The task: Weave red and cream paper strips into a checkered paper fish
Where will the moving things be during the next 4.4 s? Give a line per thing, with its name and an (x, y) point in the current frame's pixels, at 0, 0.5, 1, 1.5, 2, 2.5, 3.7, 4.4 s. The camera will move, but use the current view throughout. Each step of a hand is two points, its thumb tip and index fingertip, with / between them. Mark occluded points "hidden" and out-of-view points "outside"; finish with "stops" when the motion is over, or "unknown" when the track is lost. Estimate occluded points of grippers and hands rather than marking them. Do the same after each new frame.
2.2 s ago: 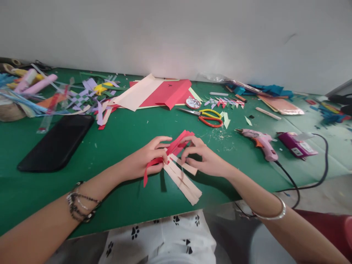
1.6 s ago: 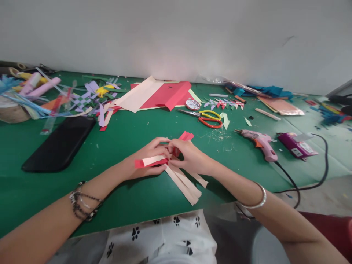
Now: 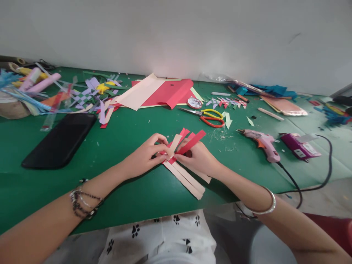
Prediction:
left hand: (168, 155)/(168, 161) (169, 153)/(168, 160) (169, 153)/(169, 159) (169, 159)/(176, 149) (170, 169)/(177, 152) (171, 171)/(174, 156) (171, 171)/(171, 157) (163, 173)/(172, 166)
right hand: (174, 155)/(174, 158) (179, 153)/(180, 153) (180, 144)/(188, 152) (183, 151)/(182, 150) (184, 163)/(180, 155) (180, 168)/(175, 161) (184, 167)/(178, 164) (182, 166)/(180, 161)

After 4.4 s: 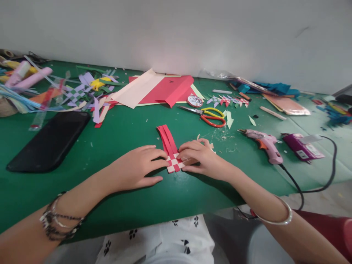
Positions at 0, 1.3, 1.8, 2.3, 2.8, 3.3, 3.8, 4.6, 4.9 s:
left hand: (161, 176)/(170, 168) (168, 166)/(173, 162) (168, 162)/(172, 160) (158, 161)/(168, 159) (156, 170)/(170, 167) (157, 172)/(169, 166) (157, 177)/(175, 169) (161, 191)/(175, 172) (161, 190)/(176, 172)
right hand: (181, 168)/(179, 163) (182, 168)/(179, 164) (173, 174)/(177, 160) (172, 172)/(173, 159) (178, 172)/(173, 156) (183, 165)/(177, 152) (181, 167)/(177, 154) (185, 164)/(179, 152) (184, 162)/(179, 151)

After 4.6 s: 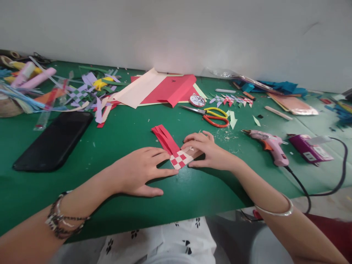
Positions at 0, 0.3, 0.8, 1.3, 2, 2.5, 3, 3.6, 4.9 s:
left hand: (162, 192)/(177, 173) (163, 191)/(177, 173) (161, 189)/(172, 164) (161, 191)/(173, 166) (174, 201)/(184, 166) unknown
right hand: (187, 165)/(181, 153) (186, 163)/(181, 152) (179, 175)/(169, 151) (178, 171)/(170, 148) (187, 148)/(193, 151) (199, 143)/(202, 146) (193, 149)/(187, 133) (183, 150)/(168, 144) (205, 116)/(202, 120)

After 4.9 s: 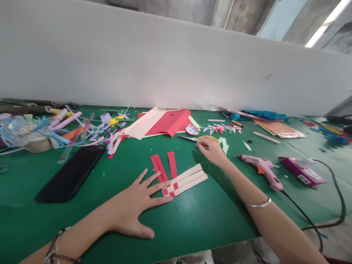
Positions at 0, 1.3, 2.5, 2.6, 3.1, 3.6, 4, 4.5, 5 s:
red and cream woven paper strips: (174, 184) (172, 183) (167, 182) (168, 183) (167, 185) (169, 183) (168, 183) (167, 184) (160, 166)
left hand: (153, 240)/(173, 199) (169, 201)/(173, 180) (157, 217)/(169, 196) (155, 237)/(171, 198) (151, 247)/(168, 197) (157, 248)/(168, 198) (158, 247)/(169, 197) (158, 246)/(167, 199) (171, 227)/(169, 198)
right hand: (199, 144)/(197, 147) (181, 194)/(176, 177) (176, 194)/(168, 176) (175, 195)/(166, 174) (173, 197)/(162, 182) (183, 187)/(180, 186) (182, 191)/(184, 189) (180, 181)/(172, 185) (152, 191)/(141, 187)

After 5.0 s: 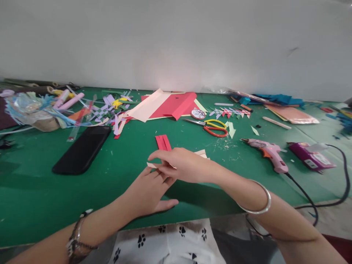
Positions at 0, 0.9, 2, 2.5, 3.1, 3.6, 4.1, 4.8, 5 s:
red and cream woven paper strips: (166, 147) (175, 162) stops
pink hot glue gun: (270, 151) (270, 151) (285, 145) (210, 159) (203, 161) (205, 159) (208, 159) (208, 159) (210, 159)
left hand: (177, 200)/(175, 176) (172, 182)/(173, 175) (157, 186)/(171, 177) stops
right hand: (159, 168)/(149, 164) (223, 142)/(219, 142) (265, 149)/(289, 150) (209, 172)/(215, 162) (208, 171)/(210, 163) (213, 169)/(212, 162) (208, 173)/(216, 162) (214, 171)/(216, 164) (218, 170)/(218, 164)

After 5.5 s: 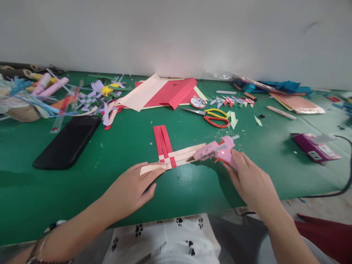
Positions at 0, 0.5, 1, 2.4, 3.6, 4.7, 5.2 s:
pink hot glue gun: (218, 150) (226, 149) (236, 148) (267, 142) (279, 148) stops
left hand: (152, 181)/(167, 170) (152, 181)/(166, 170) (153, 181)/(167, 170) (152, 181)/(167, 171) (159, 184)/(169, 170) (165, 192)/(173, 169) (165, 191)/(173, 168)
right hand: (226, 162)/(226, 156) (234, 161)/(234, 155) (242, 160)/(243, 155) (263, 155)/(269, 155) (194, 151)/(188, 146) (206, 152)/(203, 152) (206, 153)/(202, 153)

